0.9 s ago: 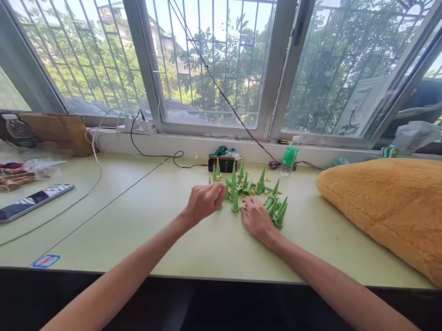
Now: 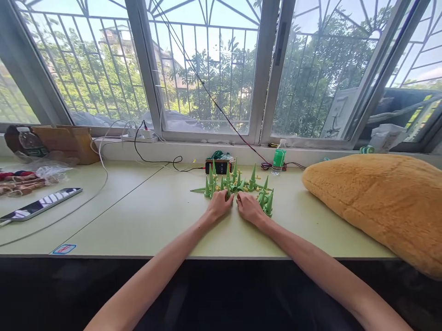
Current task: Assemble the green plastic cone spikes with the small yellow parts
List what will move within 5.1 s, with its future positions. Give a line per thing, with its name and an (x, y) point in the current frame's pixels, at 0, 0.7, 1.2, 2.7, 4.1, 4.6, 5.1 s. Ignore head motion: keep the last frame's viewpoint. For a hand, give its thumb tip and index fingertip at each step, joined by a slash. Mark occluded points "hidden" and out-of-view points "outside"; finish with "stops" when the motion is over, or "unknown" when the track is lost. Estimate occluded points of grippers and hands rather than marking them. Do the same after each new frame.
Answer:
right hand: (239, 200)/(237, 201) (239, 195)/(236, 195) (238, 191)/(239, 193) (242, 195)/(237, 192) (237, 190)/(235, 191) (236, 191)/(237, 192) (238, 189)/(240, 192)

